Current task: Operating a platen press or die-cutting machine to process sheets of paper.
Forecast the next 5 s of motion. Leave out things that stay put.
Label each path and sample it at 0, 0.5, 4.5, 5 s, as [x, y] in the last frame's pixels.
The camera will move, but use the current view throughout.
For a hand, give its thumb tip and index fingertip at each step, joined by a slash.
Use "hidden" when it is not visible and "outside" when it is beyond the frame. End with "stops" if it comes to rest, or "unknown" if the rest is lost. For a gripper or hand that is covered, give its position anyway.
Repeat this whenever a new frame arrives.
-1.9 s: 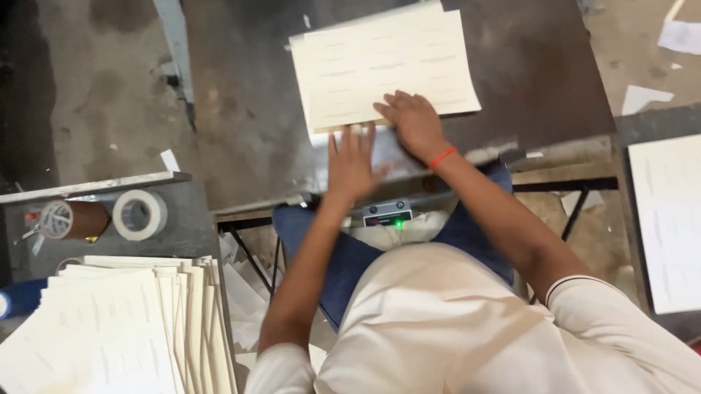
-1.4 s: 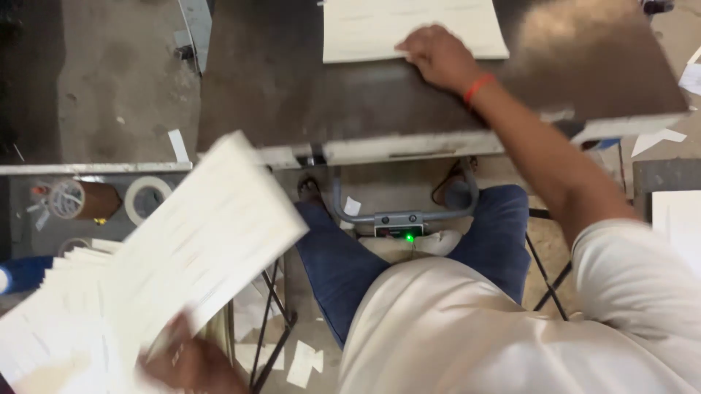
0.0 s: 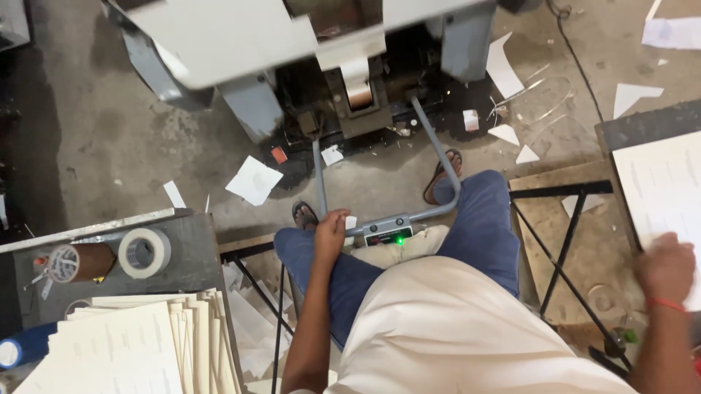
cream printed paper sheet: [666, 208] [440, 76] outside outside
left hand: [345, 217]/[349, 212] [372, 125]/[366, 111] [344, 227]/[339, 219] [369, 203]/[366, 203]
right hand: [644, 249]/[668, 246] [479, 134]/[459, 117] unknown

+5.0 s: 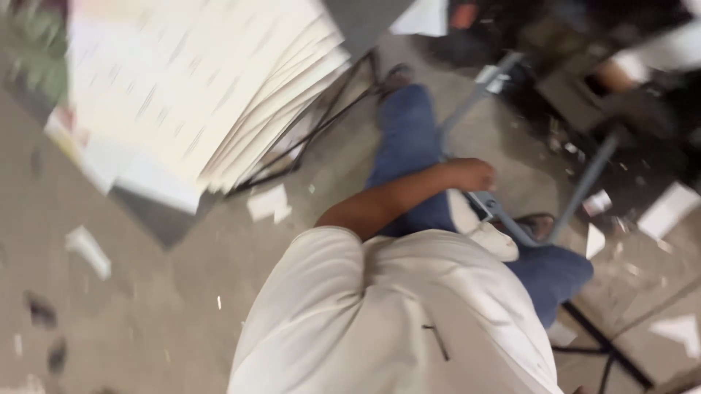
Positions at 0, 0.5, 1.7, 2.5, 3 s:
cream printed paper sheet: hidden hidden [215, 23] [235, 15] [235, 15]
left hand: [490, 191]/[484, 186] [608, 218]/[617, 228] [261, 131]/[257, 123] [468, 206]/[467, 203] [648, 184]/[660, 191]

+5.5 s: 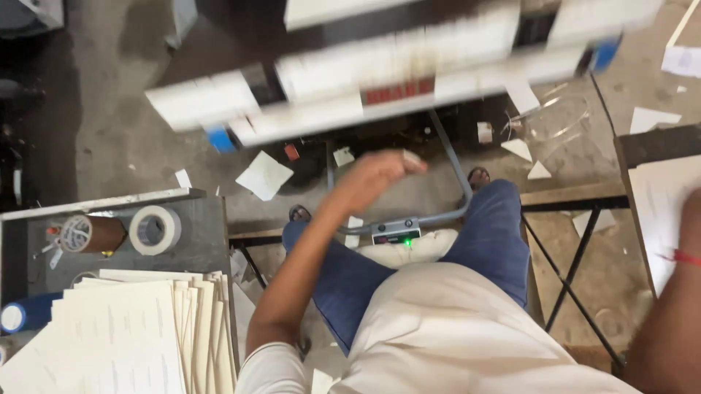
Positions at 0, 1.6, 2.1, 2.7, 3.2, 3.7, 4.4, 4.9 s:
cream printed paper sheet: [668, 213] hidden hidden [343, 70] [272, 224] outside hidden hidden
cream printed paper sheet: hidden [698, 197] [687, 237] [466, 66] [365, 82] hidden hidden hidden
cream printed paper sheet: hidden hidden hidden [683, 254] [683, 254] outside outside outside
left hand: [401, 169]/[419, 168] [381, 233]/[380, 228] [388, 227]/[388, 223] [384, 119]/[372, 99] [240, 292]/[241, 277] outside [386, 227]/[388, 227] [389, 218]/[397, 219]
right hand: [641, 164]/[657, 134] [623, 135]/[614, 137] [624, 275]/[698, 270] [482, 123]/[462, 106] [387, 112]/[382, 103] unknown

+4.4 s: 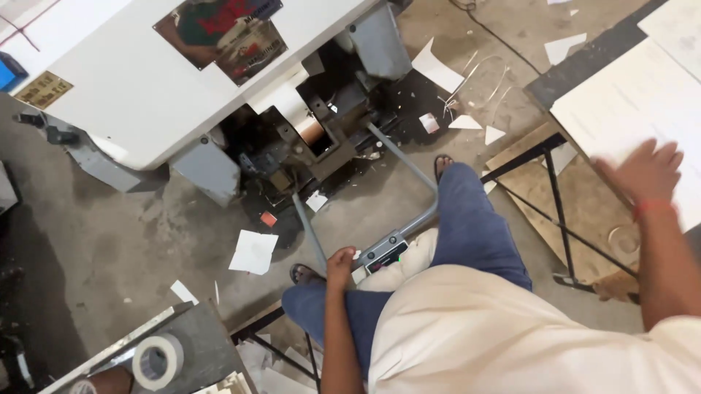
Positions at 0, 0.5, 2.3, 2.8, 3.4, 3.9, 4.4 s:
cream printed paper sheet: [635, 126] [618, 94] hidden hidden [214, 145] [179, 293] outside
cream printed paper sheet: hidden hidden [552, 109] [622, 160] [353, 75] [247, 123] hidden
left hand: [354, 251]/[357, 249] [339, 247]/[349, 244] [340, 264]/[333, 256] [351, 239]/[351, 234] [299, 155]/[294, 148] [243, 330]/[236, 316] outside
right hand: [594, 163]/[646, 146] [624, 134]/[621, 120] [447, 135]/[444, 132] [583, 198]/[654, 172] [409, 126]/[383, 111] [301, 129]/[282, 131] unknown

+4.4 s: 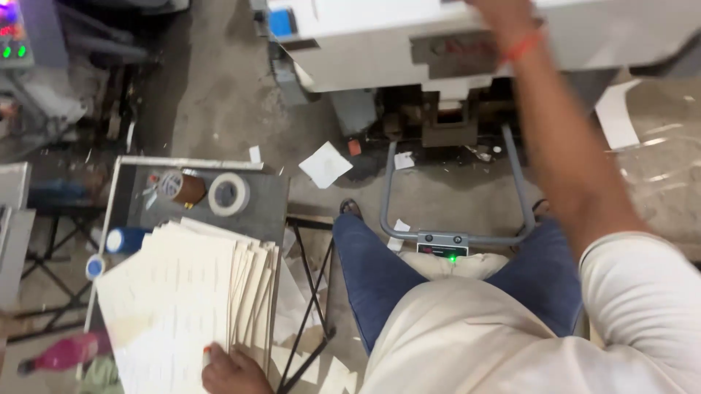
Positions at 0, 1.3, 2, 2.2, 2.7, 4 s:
cream printed paper sheet: [164, 317] [177, 261] [177, 261] [177, 261] hidden hidden
cream printed paper sheet: hidden [501, 2] [366, 174] [214, 221] [178, 257] [178, 257]
cream printed paper sheet: hidden outside [452, 71] [446, 40] hidden [183, 249]
left hand: [230, 349]/[215, 344] [477, 206]/[487, 203] [330, 227]/[337, 210] [203, 292]/[207, 276] [246, 290]/[243, 291] [483, 137]/[490, 134]

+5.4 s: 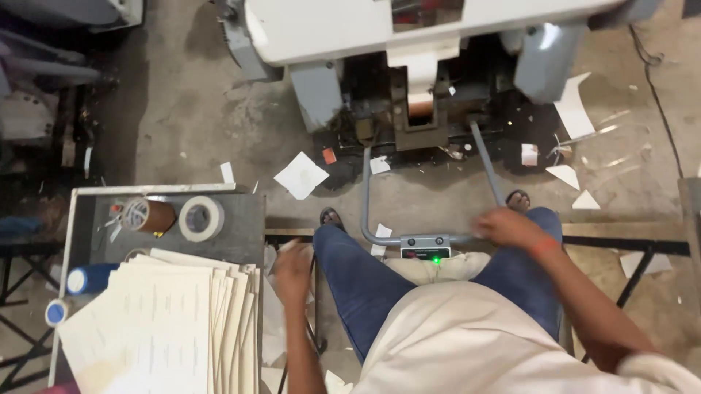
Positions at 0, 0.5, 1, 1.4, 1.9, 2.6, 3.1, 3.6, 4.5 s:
cream printed paper sheet: hidden hidden [408, 8] [388, 169] [235, 285] [168, 301] stops
cream printed paper sheet: hidden outside outside [440, 115] [418, 46] hidden hidden [446, 1] [158, 316]
cream printed paper sheet: hidden hidden hidden outside outside outside outside outside [397, 39]
left hand: [306, 254]/[304, 246] [398, 250]/[396, 244] [448, 207]/[455, 201] [428, 188]/[414, 161] [226, 351]/[225, 326] [338, 248]/[335, 238] [406, 241]/[406, 235] [454, 178]/[457, 172] [198, 372]/[189, 353]
right hand: [478, 224]/[478, 218] [656, 298]/outside outside [461, 157]/[438, 141] [423, 81]/[422, 70] [423, 218]/[416, 211] [679, 291]/outside outside [406, 53]/[409, 29]

